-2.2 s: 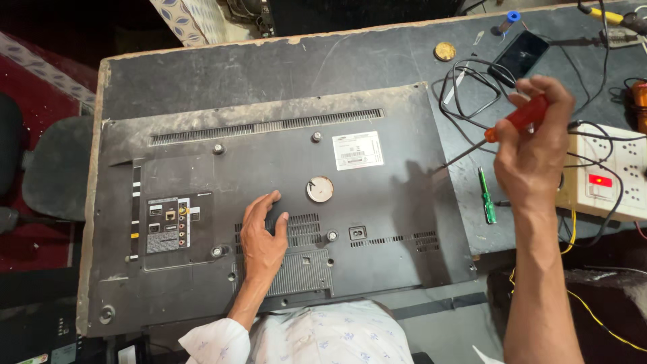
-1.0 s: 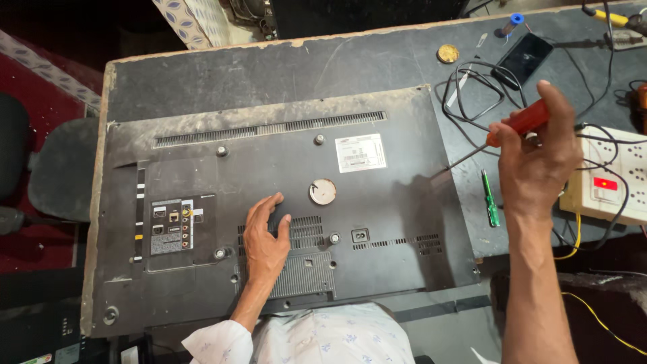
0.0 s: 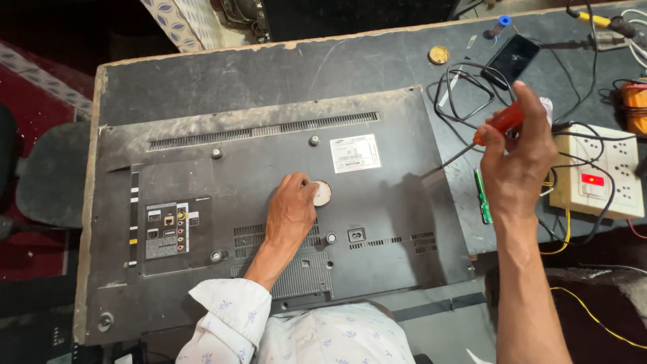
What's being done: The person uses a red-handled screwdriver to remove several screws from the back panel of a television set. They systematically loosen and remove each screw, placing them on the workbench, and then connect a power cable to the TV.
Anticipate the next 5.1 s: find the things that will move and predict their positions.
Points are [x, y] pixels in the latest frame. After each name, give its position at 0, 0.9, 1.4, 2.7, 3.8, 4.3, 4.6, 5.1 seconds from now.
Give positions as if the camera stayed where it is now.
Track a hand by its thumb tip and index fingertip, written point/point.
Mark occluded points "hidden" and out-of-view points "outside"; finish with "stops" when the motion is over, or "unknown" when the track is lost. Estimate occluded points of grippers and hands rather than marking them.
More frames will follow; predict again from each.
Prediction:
red-handled screwdriver: [494, 126] [514, 127] [559, 187] [530, 275] [521, 363] [459, 334] [384, 328] [387, 291]
left hand: [311, 195]/[318, 189] [310, 195]/[315, 190] [310, 194]/[314, 188] [316, 189]/[317, 188] [314, 169]/[309, 166] [283, 204]/[293, 204] [284, 237]/[294, 235] [280, 229]/[288, 229]
right hand: [492, 126]/[515, 95] [509, 125]/[550, 102] [551, 199]/[616, 175] [553, 280]/[548, 275] outside [459, 342]/outside [389, 331]/[454, 339] [394, 296]/[448, 295]

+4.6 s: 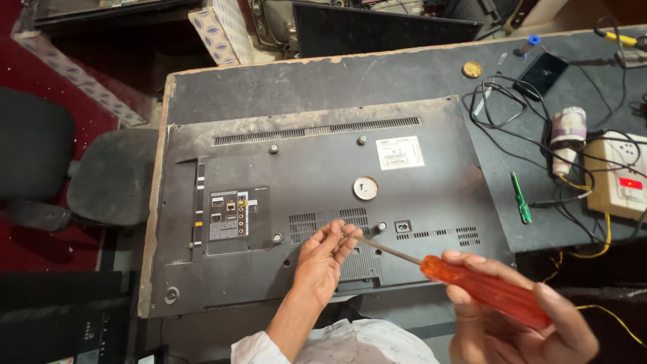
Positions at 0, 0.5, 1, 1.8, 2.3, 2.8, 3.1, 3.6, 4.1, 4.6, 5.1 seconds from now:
red-handled screwdriver: [460, 279] [457, 253] [473, 239] [443, 249] [419, 226] [308, 195] [310, 199] [489, 242] [645, 286] [603, 271] [598, 267]
small black screw: [344, 233] [341, 223] [339, 216] [330, 211] [323, 214] [270, 217] [278, 218] [370, 215] [515, 241] [517, 251] [518, 250]
left hand: [334, 226]/[341, 225] [330, 218]/[337, 218] [331, 215]/[337, 215] [319, 201]/[328, 212] [314, 205]/[321, 212] [261, 214]/[270, 215] [267, 216]/[277, 217] [365, 217]/[379, 211] [401, 283]/[407, 245] [400, 288]/[406, 255] [401, 289]/[407, 255]
right hand: [462, 286]/[532, 277] [461, 260]/[518, 250] [473, 249]/[509, 242] [486, 241]/[467, 236] [425, 234]/[473, 218] [316, 197]/[348, 158] [318, 200]/[352, 156] [487, 239]/[506, 235] [639, 282]/outside [596, 262]/outside [589, 261]/outside

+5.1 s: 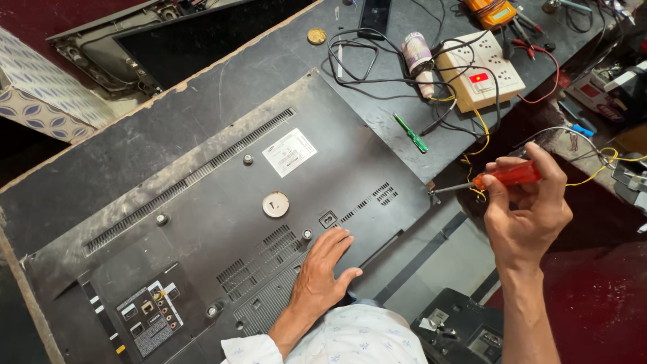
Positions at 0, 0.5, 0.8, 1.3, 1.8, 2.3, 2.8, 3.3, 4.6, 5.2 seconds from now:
red-handled screwdriver: [495, 178] [492, 179] [481, 176] [477, 175] [477, 169] [487, 169] stops
left hand: [358, 274]/[348, 239] [359, 272]/[350, 237] [379, 254]/[374, 219] [428, 214]/[434, 176] [428, 214]/[434, 177] [428, 214]/[433, 177] [428, 223]/[434, 173] [425, 222]/[433, 174] stops
right hand: [488, 174]/[526, 152] [484, 173]/[521, 151] [475, 173]/[502, 146] [468, 174]/[494, 141] [460, 167]/[498, 129] [466, 166]/[517, 131] [466, 161]/[511, 125] stops

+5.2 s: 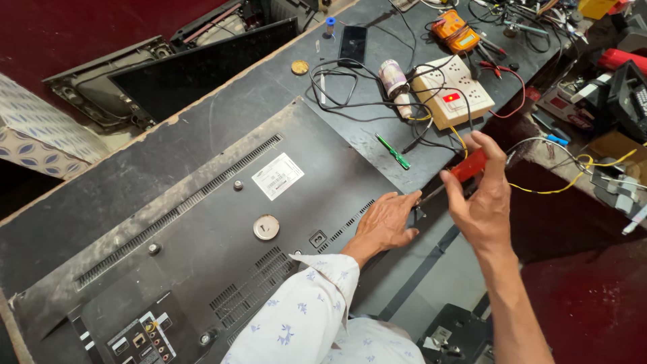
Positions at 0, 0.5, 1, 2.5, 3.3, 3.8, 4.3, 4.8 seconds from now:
red-handled screwdriver: [458, 174] [457, 172] [456, 172] [434, 176] [432, 188] [412, 220] [251, 293] [178, 321]
small black screw: hidden hidden hidden hidden hidden [221, 225] [193, 301] [181, 317]
left hand: [415, 234]/[418, 191] [413, 233]/[417, 191] [414, 234]/[416, 192] [273, 212]/[275, 213] [264, 209]/[269, 207] [222, 231]/[219, 223] [190, 307]/[186, 297] [179, 323]/[178, 314]
right hand: [443, 173]/[475, 133] [441, 172]/[474, 134] [442, 175]/[468, 137] [430, 177]/[469, 151] [429, 192]/[466, 169] [405, 223]/[452, 202] [260, 289]/[285, 267] [183, 320]/[195, 288]

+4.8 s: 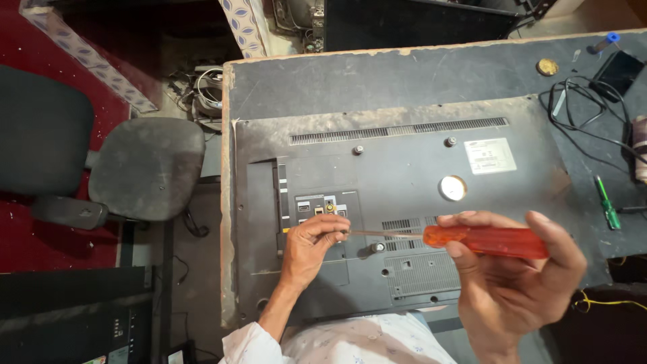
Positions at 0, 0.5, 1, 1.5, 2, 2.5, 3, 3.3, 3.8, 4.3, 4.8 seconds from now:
red-handled screwdriver: [460, 239] [380, 211] [379, 203] [374, 196] [367, 191] [361, 182] [345, 174] [341, 179] [337, 178] [338, 181] [332, 182]
small black screw: [347, 231] [330, 212] [329, 204] [332, 202] [331, 201] [329, 203] [328, 204] [328, 204] [319, 212] [318, 213] [310, 216]
left hand: [342, 234]/[346, 227] [331, 212]/[332, 206] [328, 206]/[330, 201] [331, 204]/[334, 199] [330, 206]/[335, 198] [329, 205]/[334, 198] [329, 205]/[333, 198] [329, 205]/[332, 197] [324, 202]/[329, 189] [283, 227]/[260, 196] [304, 243]/[265, 208]
right hand: [455, 240]/[526, 222] [376, 216]/[409, 187] [375, 205]/[407, 180] [368, 200]/[397, 170] [359, 194]/[383, 164] [352, 186]/[370, 146] [339, 185]/[345, 135] [331, 190]/[330, 140] [328, 187]/[330, 138] [324, 188]/[333, 133] [321, 185]/[327, 137]

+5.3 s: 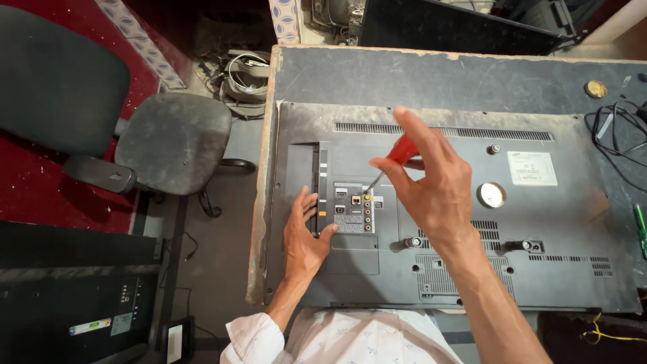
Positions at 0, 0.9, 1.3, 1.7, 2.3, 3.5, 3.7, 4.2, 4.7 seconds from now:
red-handled screwdriver: [394, 158] [397, 158] [395, 160] [391, 163] [392, 159] [410, 174] [487, 161] outside outside
left hand: [336, 228]/[304, 187] [326, 222]/[304, 185] [325, 221]/[304, 186] [325, 220]/[302, 185] [325, 221]/[304, 186] [322, 219]/[303, 186] [322, 215]/[301, 183] [488, 201]/[499, 163] [609, 105]/[622, 96]
right hand: [379, 160]/[400, 110] [375, 164]/[400, 113] [380, 165]/[398, 117] [375, 166]/[398, 117] [382, 161]/[400, 117] [399, 170]/[440, 143] [466, 165]/[559, 151] outside outside

